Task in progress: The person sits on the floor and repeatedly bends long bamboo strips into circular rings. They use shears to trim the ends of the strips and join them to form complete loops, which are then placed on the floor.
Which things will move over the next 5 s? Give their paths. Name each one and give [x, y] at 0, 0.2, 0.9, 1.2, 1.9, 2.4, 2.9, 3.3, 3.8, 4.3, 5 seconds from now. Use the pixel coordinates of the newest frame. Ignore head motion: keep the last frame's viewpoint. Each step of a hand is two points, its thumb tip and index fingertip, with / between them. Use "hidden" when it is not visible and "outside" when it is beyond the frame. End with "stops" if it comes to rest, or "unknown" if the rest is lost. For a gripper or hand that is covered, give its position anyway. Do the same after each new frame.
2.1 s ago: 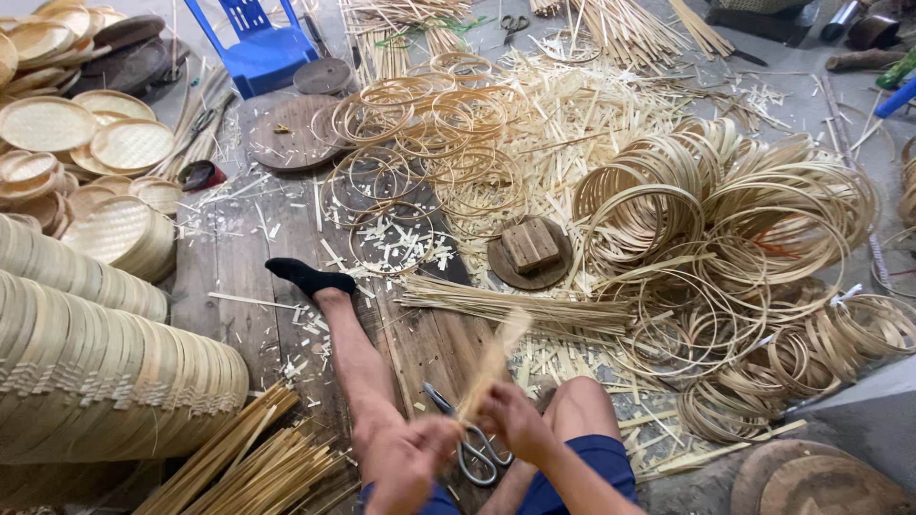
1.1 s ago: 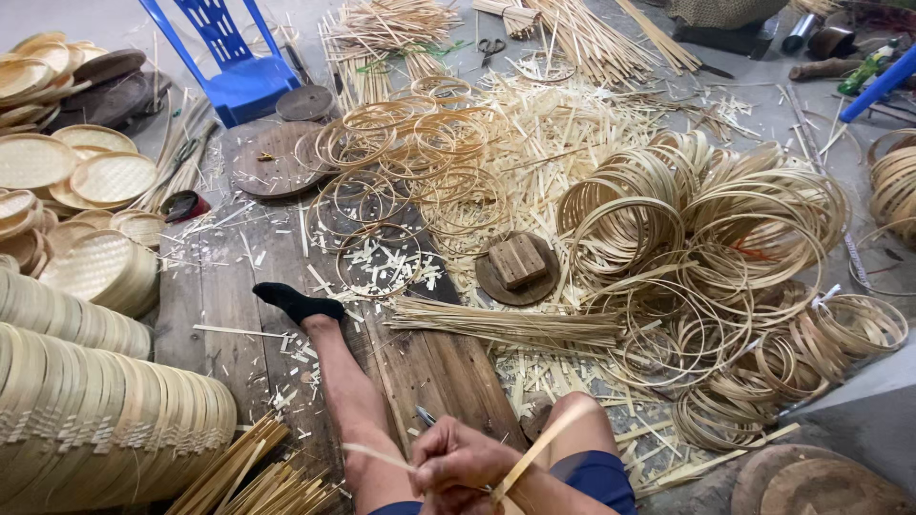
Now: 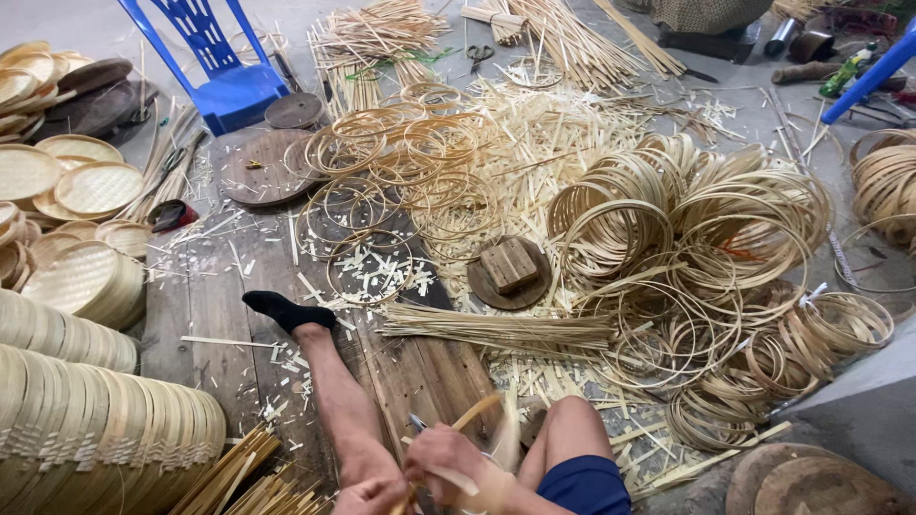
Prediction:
metal shears: [419, 426] [419, 426] [419, 426] [419, 426] [419, 426] [419, 426] [431, 454] [452, 469] [447, 472] [434, 439] [393, 456]
bamboo ring strip: [465, 443] [455, 465] [393, 476] [374, 444] [406, 427] [390, 408] [381, 408] [387, 392] [409, 404] [360, 452] outside
thin bamboo binding strip: [455, 481] [483, 461] [351, 485] [356, 470] [368, 436] [401, 451] [423, 357] [430, 349] [428, 368] stops
left hand: [409, 467]/[410, 471] [409, 457]/[407, 461] [403, 457]/[398, 462] [309, 448]/[303, 449] [369, 452]/[365, 446] [322, 432]/[321, 415] [355, 413]/[358, 407] [369, 414]/[369, 406] [389, 417]/[389, 409] [290, 469]/[300, 473] [390, 428]/[404, 484]
right hand: [409, 476]/[414, 471] [401, 487]/[402, 481] [414, 471]/[422, 469] [479, 385]/[470, 390] [377, 458]/[389, 481] [464, 419]/[470, 430] [473, 485]/[478, 464] [471, 493]/[490, 481] [457, 493]/[481, 483] [454, 470]/[462, 452] [407, 480]/[400, 466]

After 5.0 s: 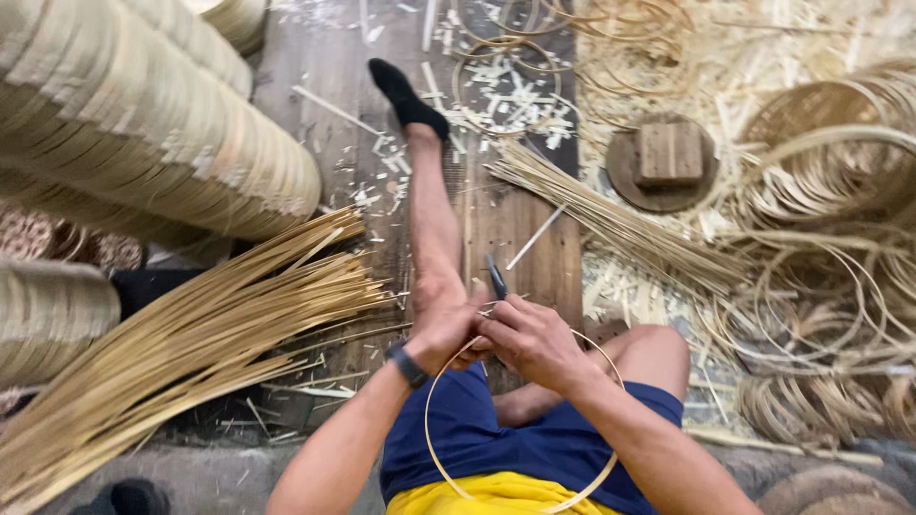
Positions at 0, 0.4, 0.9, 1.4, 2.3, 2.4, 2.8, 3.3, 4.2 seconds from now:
bamboo ring strip: hidden hidden hidden [307, 323] [465, 280] [484, 306] [456, 359] [403, 369] [449, 314]
bamboo ring strip: hidden hidden hidden hidden [337, 342] [324, 347] [308, 344] [279, 341] [279, 341]
left hand: [480, 286]/[476, 340] [463, 296]/[474, 329] [335, 306]/[334, 295] [372, 304]/[370, 300] [365, 306]/[363, 300] [324, 333]/[325, 330] [195, 332]/[188, 326] [416, 324]/[419, 339] [419, 303]/[432, 324]
right hand: [488, 342]/[488, 328] [498, 319]/[490, 316] [527, 286]/[526, 290] [483, 323]/[480, 319] [594, 258]/[591, 250] [633, 242]/[627, 236] [748, 240]/[737, 227] [475, 348]/[423, 347] [533, 279]/[537, 266]

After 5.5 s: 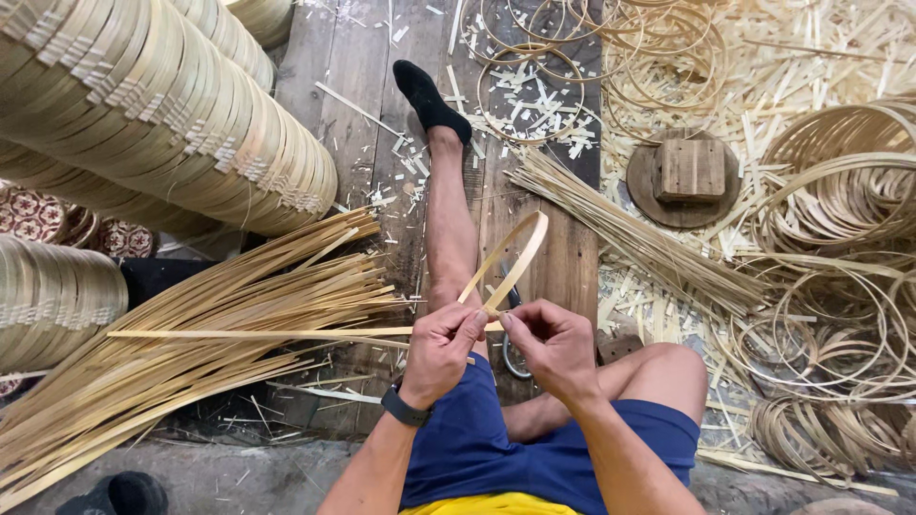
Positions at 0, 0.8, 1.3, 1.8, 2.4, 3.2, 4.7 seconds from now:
bamboo ring strip: [504, 267] [519, 267] [577, 313] [505, 276] [618, 319] [606, 315] [500, 341]
thin bamboo binding strip: [491, 313] [451, 239] [517, 313] [510, 327] [524, 311] [543, 291] [557, 307]
left hand: [482, 315]/[484, 326] [493, 313]/[494, 316] [523, 345]/[520, 361] [507, 323]/[526, 310] [541, 351]/[549, 351] [536, 298]/[534, 279] [518, 289]/[523, 290]
right hand: [504, 319]/[504, 322] [516, 295]/[515, 285] [564, 277]/[552, 297] [532, 326]/[532, 313] [546, 291]/[529, 303] [526, 285]/[506, 286] [575, 302]/[563, 295]

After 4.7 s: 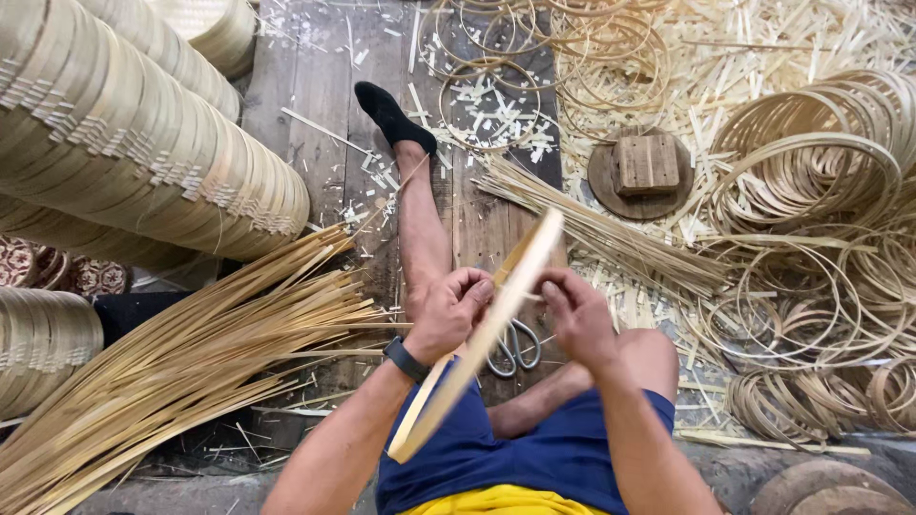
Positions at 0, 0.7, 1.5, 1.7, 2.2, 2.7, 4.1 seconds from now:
metal shears: [510, 340] [510, 340] [510, 340] [510, 340] [510, 340] [510, 340] [566, 367]
bamboo ring strip: [477, 336] [423, 358] [441, 378] [454, 381] [583, 316] [650, 345] [474, 227]
thin bamboo binding strip: [527, 296] [516, 300] [517, 304] hidden hidden hidden [483, 256]
left hand: [491, 285]/[496, 286] [499, 295]/[512, 303] [504, 285]/[512, 314] [508, 292]/[514, 308] [499, 264]/[497, 259] [578, 331]/[597, 306] [448, 245]/[457, 248]
right hand: [543, 290]/[532, 285] [521, 304]/[528, 304] [524, 309]/[531, 306] [524, 317]/[526, 311] [638, 301]/[620, 307] [597, 320]/[590, 332] [532, 365]/[545, 367]

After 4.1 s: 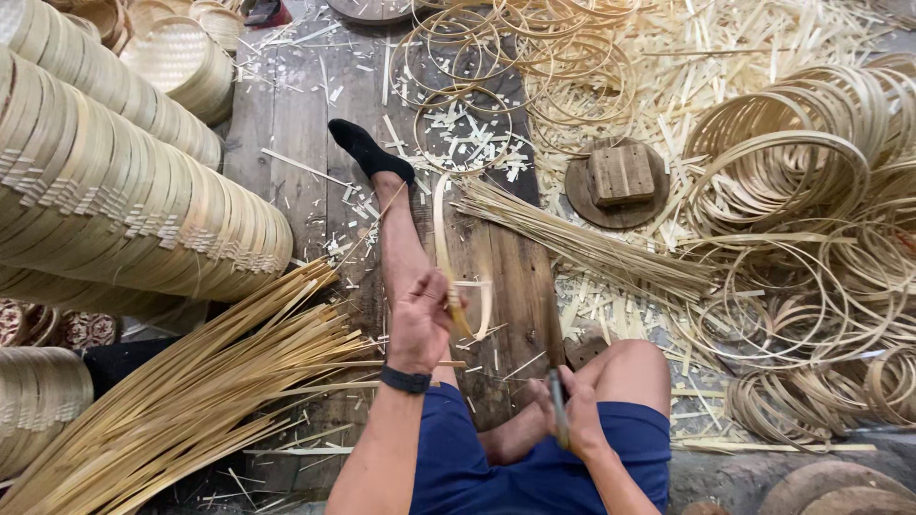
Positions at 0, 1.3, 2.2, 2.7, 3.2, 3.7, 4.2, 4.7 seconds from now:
metal shears: [557, 393] [505, 314] stops
bamboo ring strip: [458, 257] [522, 346] [558, 435] [528, 390] hidden hidden hidden hidden
bamboo ring strip: hidden hidden hidden hidden [353, 369] [545, 312] [415, 384] [413, 369]
left hand: [434, 277]/[443, 279] [421, 284]/[433, 288] [474, 306]/[482, 354] [465, 315]/[465, 344] [385, 361]/[392, 355] [389, 355]/[394, 347] [193, 361]/[202, 352] [411, 331]/[418, 344]
right hand: [529, 389]/[544, 390] [662, 267]/[659, 266] [498, 356]/[497, 344] [531, 306]/[540, 316] [548, 269]/[537, 269] [717, 307]/[711, 279] [620, 256]/[629, 232] [463, 347]/[429, 340]

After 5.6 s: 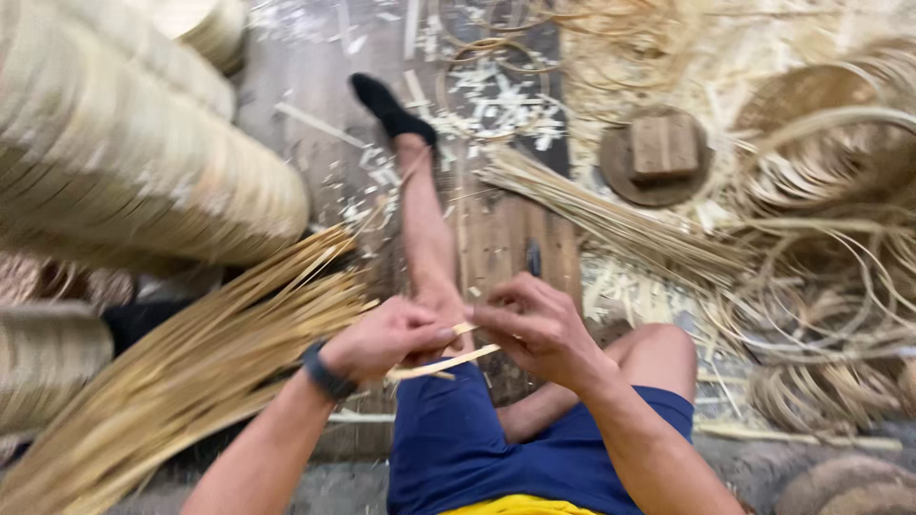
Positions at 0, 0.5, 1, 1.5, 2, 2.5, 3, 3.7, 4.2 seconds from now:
bamboo ring strip: [447, 351] [510, 311] [463, 301] [465, 305] [498, 271] [490, 285] [490, 288] [509, 295] [542, 292]
thin bamboo binding strip: hidden hidden hidden [789, 248] [614, 352] [494, 336] [487, 336] [494, 291] [585, 428]
left hand: [448, 334]/[450, 353] [461, 303]/[475, 318] [413, 321]/[426, 325] [424, 320]/[437, 326] [471, 313]/[485, 315] [476, 337]/[489, 337] [478, 340]/[489, 340] [494, 337]/[499, 343] [500, 319]/[509, 330]
right hand: [498, 331]/[482, 310] [552, 252]/[551, 269] [717, 225]/[717, 213] [823, 243]/[843, 231] [617, 332]/[605, 323] [513, 352]/[515, 337] [506, 345]/[511, 342] [539, 324]/[541, 304] [547, 358]/[544, 352]

